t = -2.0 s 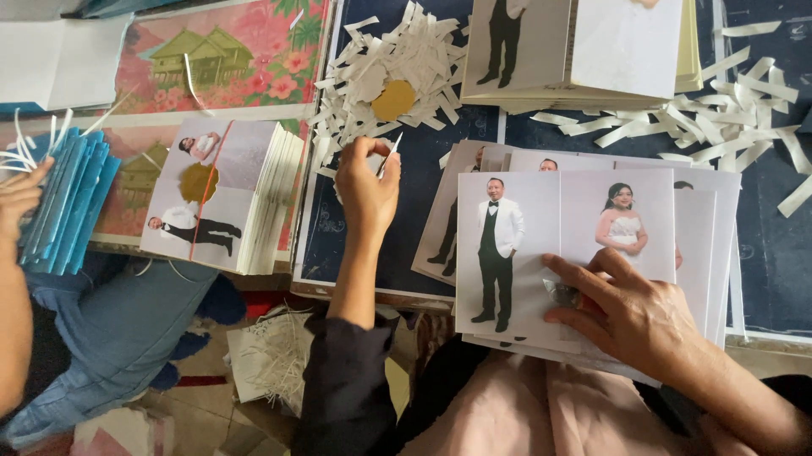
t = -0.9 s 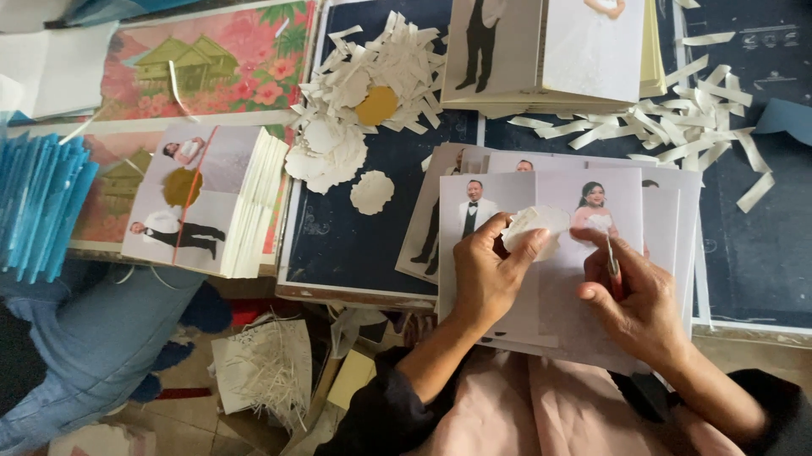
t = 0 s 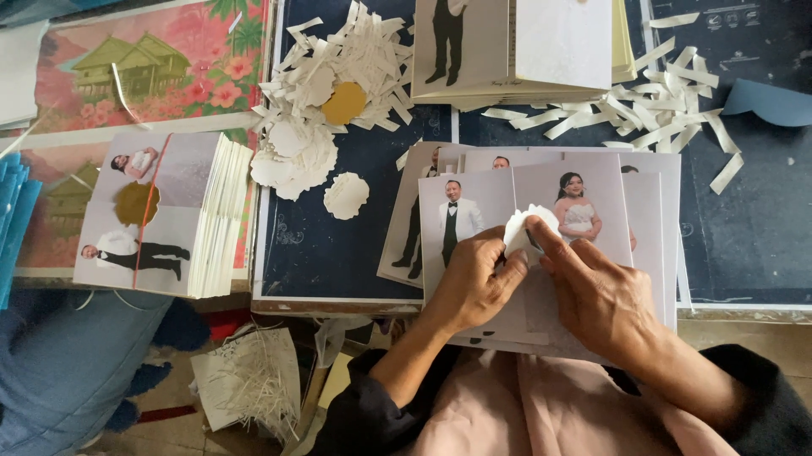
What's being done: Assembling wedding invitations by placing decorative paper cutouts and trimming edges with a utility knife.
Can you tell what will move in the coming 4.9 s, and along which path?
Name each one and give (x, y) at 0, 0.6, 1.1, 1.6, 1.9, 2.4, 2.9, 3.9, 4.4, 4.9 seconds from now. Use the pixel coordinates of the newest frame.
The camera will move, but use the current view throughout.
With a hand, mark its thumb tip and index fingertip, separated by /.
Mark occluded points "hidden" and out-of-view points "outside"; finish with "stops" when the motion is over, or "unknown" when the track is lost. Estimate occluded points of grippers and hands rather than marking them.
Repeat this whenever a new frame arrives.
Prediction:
red utility knife: (548, 257) (569, 252) (587, 248) (580, 218) (572, 227) (599, 162) (588, 204) (553, 283) (551, 284) (552, 260)
gold scalloped paper seal: (530, 232) (540, 235) (531, 227) (529, 241) (522, 245) (522, 249) (534, 238) hidden hidden hidden
gold scalloped paper seal: (346, 195) (346, 195) (346, 195) (346, 195) (346, 195) (346, 195) (346, 195) (356, 191) (380, 192) (545, 241)
folded wedding invitation card: (513, 41) (513, 41) (513, 41) (513, 41) (513, 41) (513, 41) (511, 110) (541, 251) stops
left hand: (524, 252)/(519, 258) (525, 250)/(528, 275) (520, 244)/(503, 266) (507, 239)/(489, 247) (503, 239)/(485, 250) (513, 249)/(480, 251) (503, 237)/(484, 225) (373, 209)/(338, 206) (396, 212)/(379, 199) (535, 263)/(522, 268)
right hand: (552, 264)/(537, 222) (689, 149)/(692, 119) (548, 244)/(557, 227) (545, 234)/(554, 221) (538, 239)/(547, 223) (583, 151)/(592, 169) (577, 186)/(597, 202) (540, 308)/(532, 256) (541, 309)/(530, 255) (561, 276)/(551, 226)

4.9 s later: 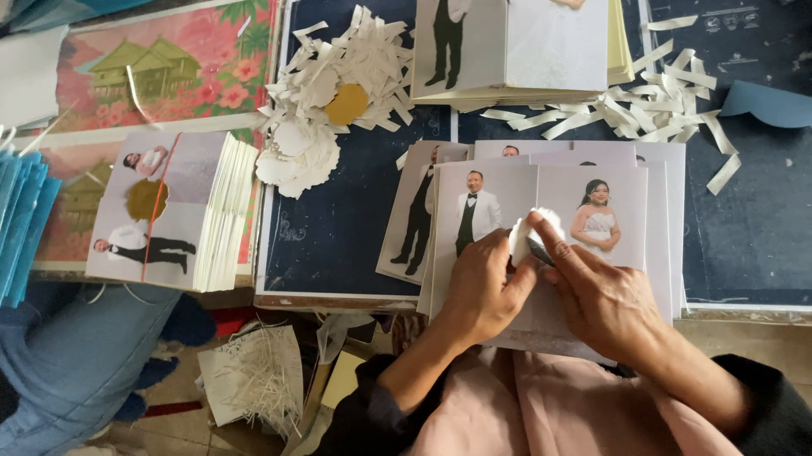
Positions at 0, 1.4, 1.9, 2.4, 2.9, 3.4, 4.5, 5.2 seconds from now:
red utility knife: (543, 255) (594, 235) (574, 233) (523, 87) (570, 316) (574, 302) (602, 272) (554, 233)
pile of white scalloped cutouts: (297, 156) (297, 156) (297, 156) (297, 156) (291, 154) (363, 217) (350, 210) (350, 210)
folded wedding invitation card: (509, 43) (509, 43) (509, 43) (506, 35) (534, 226) (531, 238) stops
left hand: (526, 258)/(514, 263) (514, 239)/(499, 253) (516, 243)/(492, 247) (516, 249)/(479, 234) (340, 157)/(313, 143) (368, 217)/(335, 176) (500, 211)/(500, 217) (500, 217)/(510, 218)
right hand: (552, 271)/(541, 222) (568, 235)/(584, 254) (557, 233)/(586, 248) (536, 77)/(554, 85) (573, 316)/(571, 309) (556, 316)/(563, 294) (579, 289)/(572, 267) (707, 129)/(719, 91)

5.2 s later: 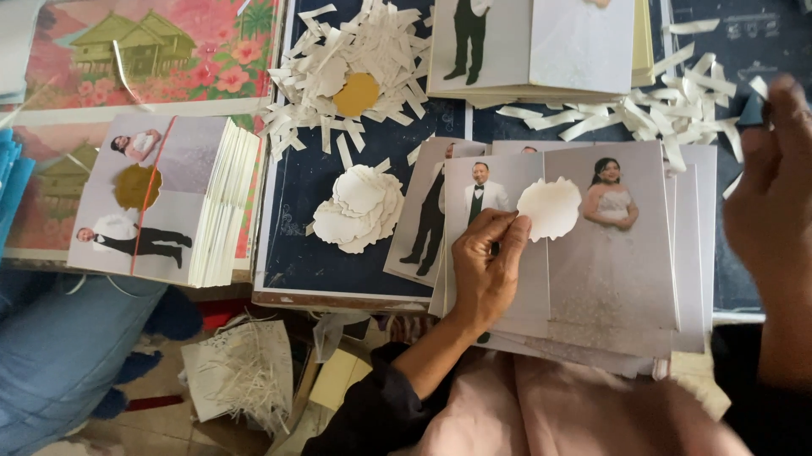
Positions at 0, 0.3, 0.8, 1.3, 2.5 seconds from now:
red utility knife: (578, 241) (559, 224) (618, 214) (606, 220) (661, 177)
gold scalloped paper seal: (549, 209) (541, 204) (555, 226) (549, 232) (577, 197)
left hand: (525, 223)/(532, 223) (520, 222)/(526, 243) (529, 224)/(516, 232) (529, 227)/(509, 243) (541, 236)/(535, 226)
right hand: (740, 140)/(758, 101) (538, 244)/(567, 202) (576, 225)/(582, 197) (571, 232)/(573, 208) (607, 205)/(617, 163)

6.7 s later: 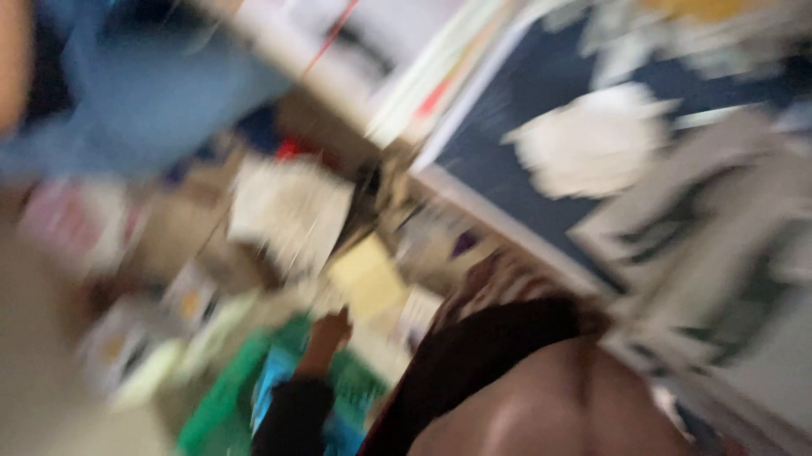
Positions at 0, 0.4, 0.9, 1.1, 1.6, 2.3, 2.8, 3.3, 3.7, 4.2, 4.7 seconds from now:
gold scalloped paper seal: hidden hidden hidden hidden hidden (637, 115) (598, 117) outside outside outside outside
left hand: (351, 324)/(345, 304) (592, 314)/(590, 279) outside (639, 123)/(642, 72) (589, 120)/(572, 102) (616, 117)/(641, 92) (594, 124)/(574, 100) outside outside outside/(808, 312) outside

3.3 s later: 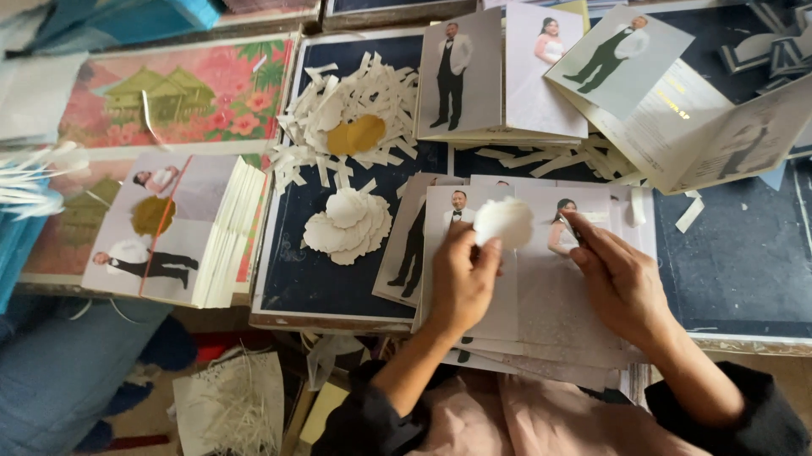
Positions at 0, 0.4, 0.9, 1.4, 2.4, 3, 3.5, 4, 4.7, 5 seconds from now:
red utility knife: (577, 236) (518, 240) (557, 213) (579, 237) hidden (797, 181) (595, 299) (588, 330) (502, 252) (526, 247)
gold scalloped paper seal: (504, 223) (513, 228) (505, 227) (528, 249) (521, 256) (519, 258) hidden hidden hidden hidden
gold scalloped paper seal: hidden hidden hidden hidden hidden hidden hidden hidden (349, 207) (443, 208)
folded wedding invitation card: (666, 108) (666, 108) (666, 108) (666, 108) (666, 108) (713, 59) (519, 226) (511, 255) stops
left hand: (494, 238)/(492, 245) (516, 250)/(506, 263) (485, 235)/(479, 265) (501, 241)/(500, 248) (505, 250)/(481, 252) (502, 249)/(483, 257) (439, 272)/(423, 214) (524, 378)/(520, 285) (342, 210)/(330, 209) (428, 223)/(428, 230)
right hand: (568, 256)/(557, 213) (530, 259)/(509, 220) (527, 251)/(544, 207) (546, 248)/(547, 226) (659, 213)/(681, 219) outside (596, 324)/(597, 276) (596, 356)/(568, 304) (497, 287)/(485, 227) (512, 274)/(502, 219)

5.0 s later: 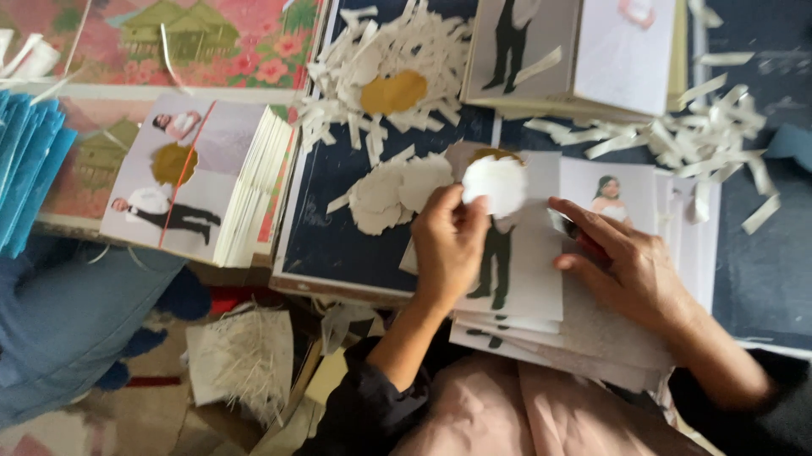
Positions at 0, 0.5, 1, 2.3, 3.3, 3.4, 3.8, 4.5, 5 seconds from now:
red utility knife: (581, 236) (551, 229) hidden (552, 246) (560, 190) (560, 195) (560, 215) (630, 214) (611, 222)
gold scalloped paper seal: (495, 185) (503, 216) (544, 214) (404, 164) (547, 196) (549, 196) (555, 198) (563, 226) (557, 235)
gold scalloped paper seal: (497, 157) (542, 191) (559, 196) hidden (377, 168) stops
left hand: (477, 200)/(474, 207) (486, 217)/(485, 223) (550, 206)/(539, 197) (397, 163)/(389, 172) (538, 212)/(546, 217) (533, 211)/(537, 225) (534, 211)/(547, 197) (546, 218)/(528, 227) (543, 227)/(519, 240)
right hand: (562, 264)/(557, 203) (558, 242)/(542, 206) (553, 254)/(562, 258) (561, 261)/(542, 210) (579, 208)/(565, 168) (636, 185)/(620, 140) (546, 245)/(593, 175) (580, 223)/(590, 206) (574, 233)/(581, 216)

